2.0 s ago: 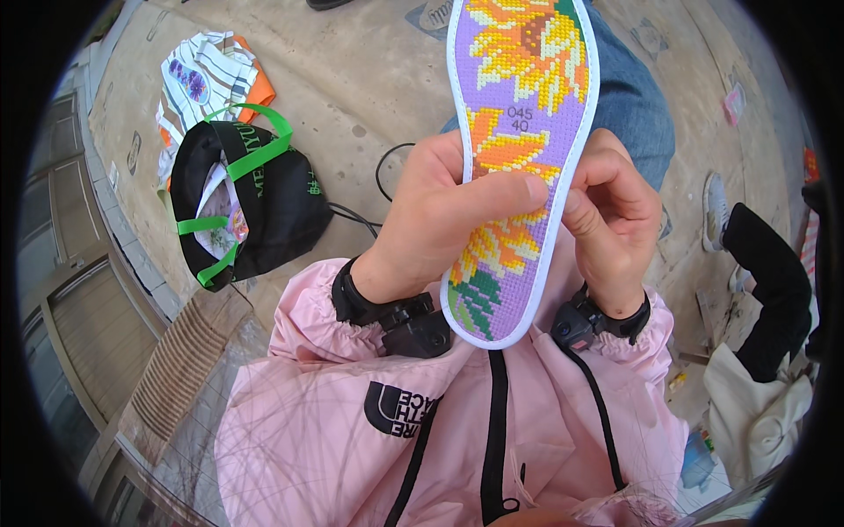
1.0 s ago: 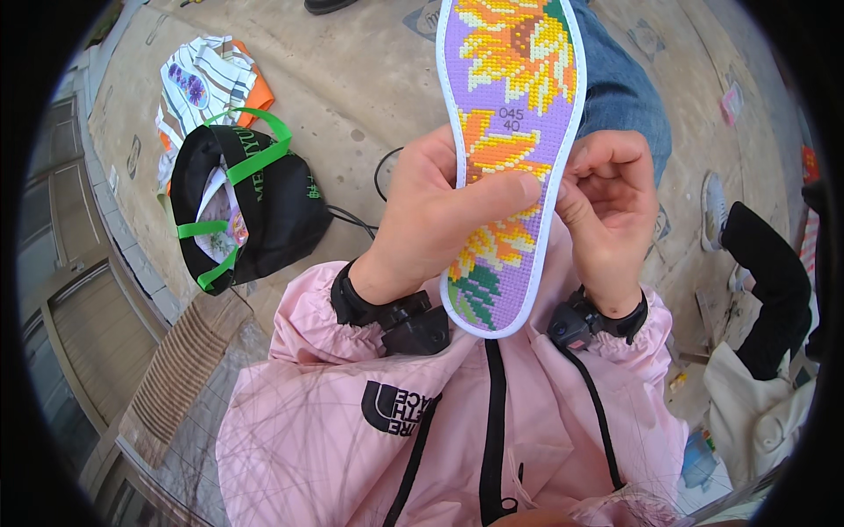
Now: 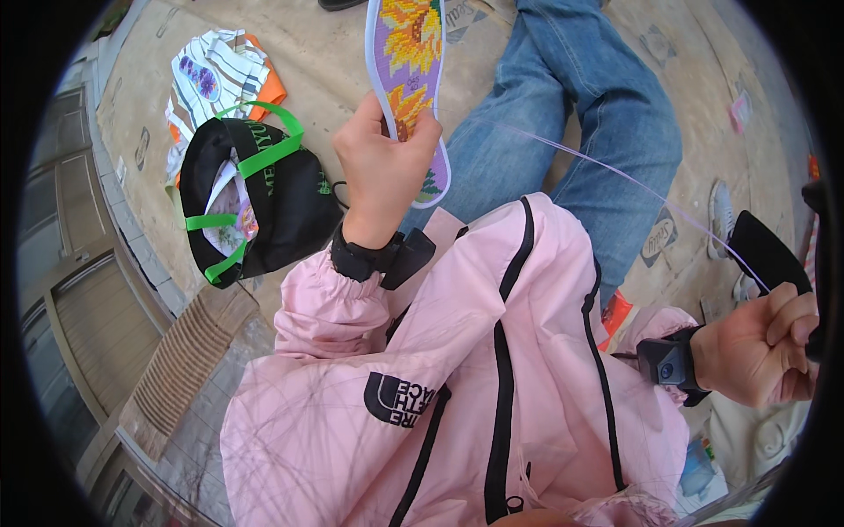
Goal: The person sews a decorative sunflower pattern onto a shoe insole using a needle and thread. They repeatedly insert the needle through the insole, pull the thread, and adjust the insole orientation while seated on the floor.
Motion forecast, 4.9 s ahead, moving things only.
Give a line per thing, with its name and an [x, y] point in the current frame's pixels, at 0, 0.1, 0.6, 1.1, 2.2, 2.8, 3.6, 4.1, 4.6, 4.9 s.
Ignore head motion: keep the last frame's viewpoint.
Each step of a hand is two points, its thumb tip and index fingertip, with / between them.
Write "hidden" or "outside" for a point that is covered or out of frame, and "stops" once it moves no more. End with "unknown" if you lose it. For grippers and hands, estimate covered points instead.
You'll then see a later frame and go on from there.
purple sunflower insole: [409, 90] [409, 92] [479, 123] [493, 129] [468, 111] [520, 145] [524, 155] stops
needle with purple thread: [646, 188] [645, 183] [530, 159] [529, 160] [604, 151] hidden hidden hidden hidden [531, 187]
left hand: [425, 114]/[415, 98] [434, 112]/[425, 94] [508, 160]/[496, 125] [512, 165]/[503, 135] [495, 139]/[489, 107] [545, 179]/[546, 147] [541, 183]/[549, 156] [535, 179]/[549, 144] [533, 185]/[550, 150] [494, 177]/[549, 152]

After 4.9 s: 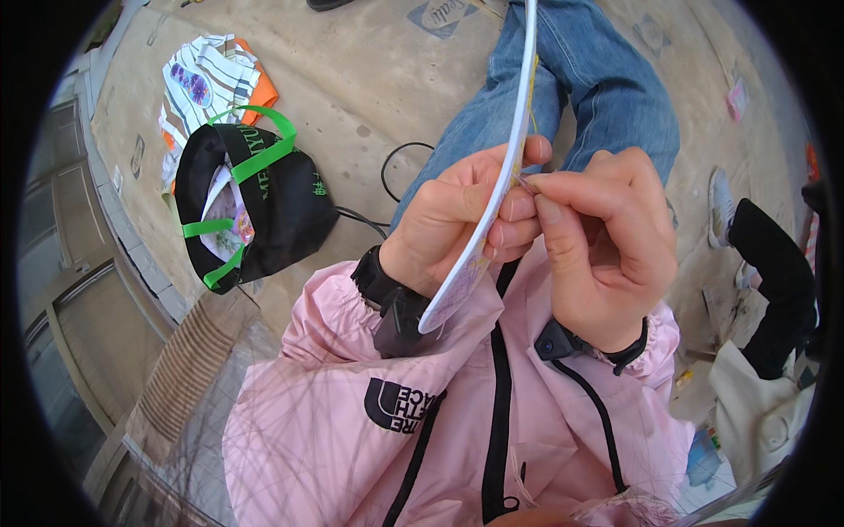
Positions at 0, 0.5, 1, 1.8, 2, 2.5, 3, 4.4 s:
purple sunflower insole: [516, 152] [509, 149] [506, 142] [510, 141] [517, 143] [521, 153] [506, 150] [489, 143]
needle with purple thread: [525, 183] [506, 191] [484, 211] [482, 218] [511, 219] hidden hidden [489, 206]
left hand: [486, 174]/[543, 146] [473, 185]/[547, 147] [478, 190]/[576, 166] [486, 202]/[579, 169] [491, 202]/[553, 141] [540, 200]/[522, 114] [528, 192]/[518, 113] [442, 197]/[535, 164]
right hand: [545, 195]/[547, 182] [533, 209]/[523, 190] [527, 234]/[509, 207] [520, 234]/[509, 215] [529, 223]/[533, 208] [539, 202]/[554, 199] [551, 188]/[583, 160] [527, 224]/[511, 207]

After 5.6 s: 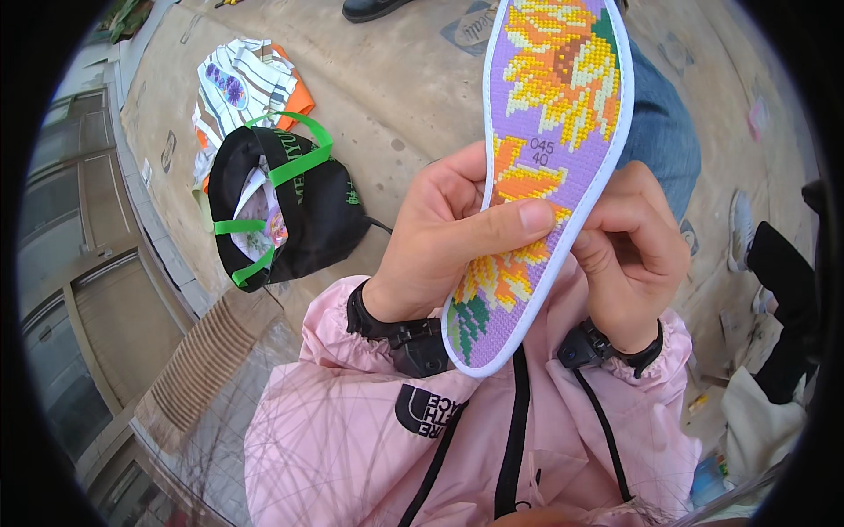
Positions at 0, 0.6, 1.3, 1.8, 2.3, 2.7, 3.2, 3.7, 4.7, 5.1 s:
purple sunflower insole: [537, 174] [513, 149] [414, 121] [482, 149] [492, 154] [579, 118] [540, 138] [453, 127] [532, 164] [540, 173]
needle with purple thread: hidden [561, 191] [599, 194] [545, 179] [545, 178] [579, 171] [606, 166] [624, 163] hidden hidden
left hand: [545, 209]/[554, 151] [540, 189]/[527, 141] [459, 130]/[433, 106] [523, 177]/[487, 132] [524, 177]/[495, 138] [529, 175]/[523, 153] [547, 199]/[535, 147] [490, 155]/[487, 117] [556, 200]/[549, 149] [560, 209]/[562, 163]
right hand: [560, 222]/[569, 217] [573, 195]/[585, 174] [698, 235]/[718, 227] [563, 207]/[567, 191] [563, 204]/[567, 191] [556, 181]/[566, 171] [577, 168]/[561, 177] [772, 179]/[769, 195] [579, 196]/[577, 190] [575, 205]/[581, 206]

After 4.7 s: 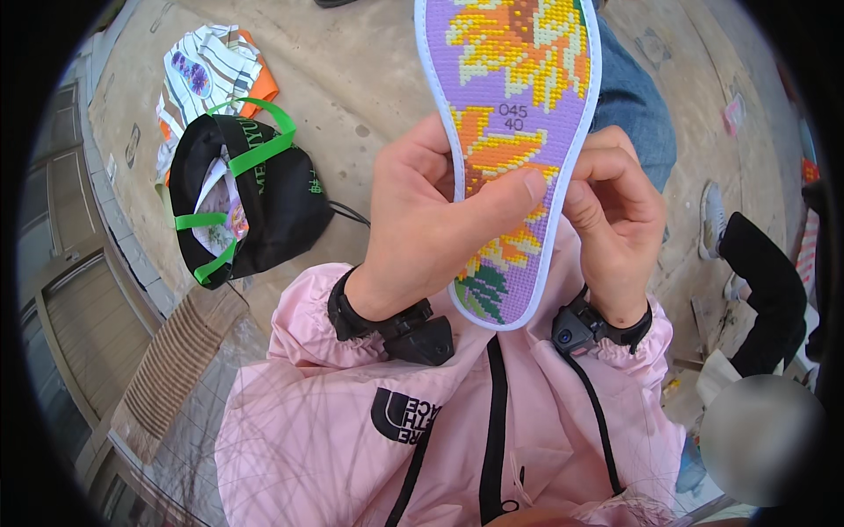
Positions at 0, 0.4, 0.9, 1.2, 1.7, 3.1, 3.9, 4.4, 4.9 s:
purple sunflower insole: [510, 145] [518, 156] [520, 156] [517, 157] [524, 162] [432, 101] [502, 130] [531, 130] [558, 152]
needle with purple thread: hidden hidden hidden hidden hidden [591, 156] [530, 156] hidden hidden
left hand: [538, 183]/[530, 130] [541, 193]/[543, 145] unknown
right hand: [558, 181]/[557, 174] [554, 189]/[561, 190] [548, 196]/[555, 192] [548, 195]/[557, 190] [552, 200]/[561, 195] [725, 189]/[728, 176] [557, 189]/[552, 169] [544, 154]/[548, 153] [590, 125]/[563, 117]

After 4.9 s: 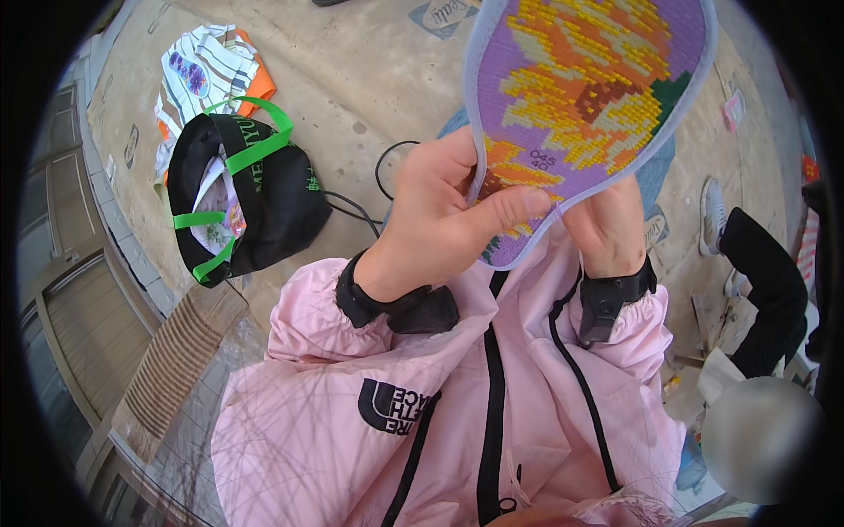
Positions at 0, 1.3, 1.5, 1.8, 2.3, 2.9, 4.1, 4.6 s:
purple sunflower insole: [554, 145] [515, 138] [513, 139] [517, 145] [512, 145] [519, 155] [480, 120] [432, 110]
left hand: [541, 190]/[539, 145] [537, 175]/[533, 125] [535, 177]/[534, 130] [538, 183]/[539, 136] [527, 177]/[535, 135] [535, 188]/[542, 146] [497, 136]/[487, 108] [462, 126]/[445, 94]
right hand: [587, 118]/[559, 110] [553, 177]/[557, 173] [553, 177]/[556, 173] [551, 178]/[558, 176] [542, 186]/[549, 176] [544, 188]/[550, 183] [632, 191]/[639, 183] [650, 181]/[659, 166]

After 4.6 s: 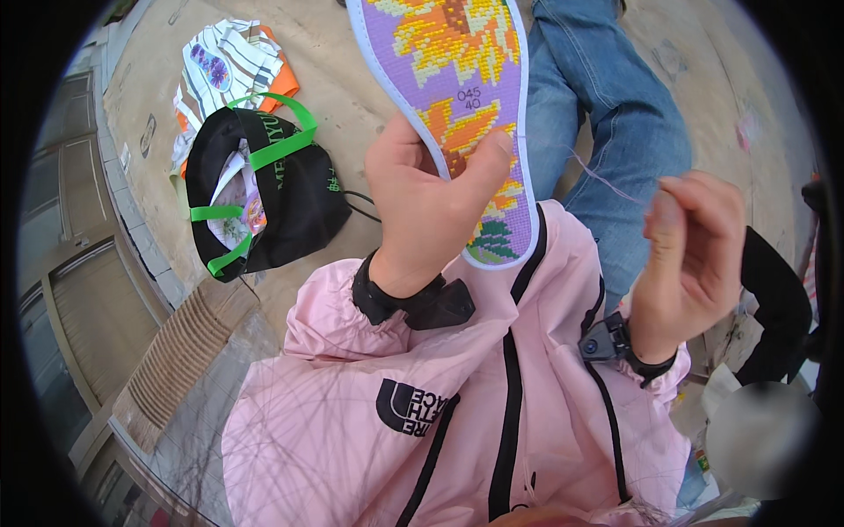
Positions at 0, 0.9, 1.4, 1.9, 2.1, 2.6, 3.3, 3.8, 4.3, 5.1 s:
purple sunflower insole: [471, 119] [633, 145] [549, 132] [447, 117] [496, 127] [540, 164] [537, 170] [544, 177] [546, 182] [519, 151]
needle with purple thread: [609, 186] hidden hidden [623, 164] [642, 175] hidden hidden hidden hidden [569, 182]
left hand: [499, 137]/[483, 104] [543, 171]/[539, 152] [558, 185]/[552, 141] [500, 151]/[491, 107] [528, 158]/[517, 108] [575, 198]/[565, 147] [568, 207]/[575, 174] [571, 211]/[581, 185] [570, 215]/[582, 184] [553, 185]/[552, 143]
right hand: [673, 200]/[682, 186] [572, 177]/[578, 175] [595, 143]/[561, 158] [761, 190]/[755, 190] [755, 196]/[753, 190] [586, 206]/[589, 192] [577, 207]/[583, 195] [578, 204]/[588, 201] [575, 205]/[584, 202] [585, 178]/[595, 159]

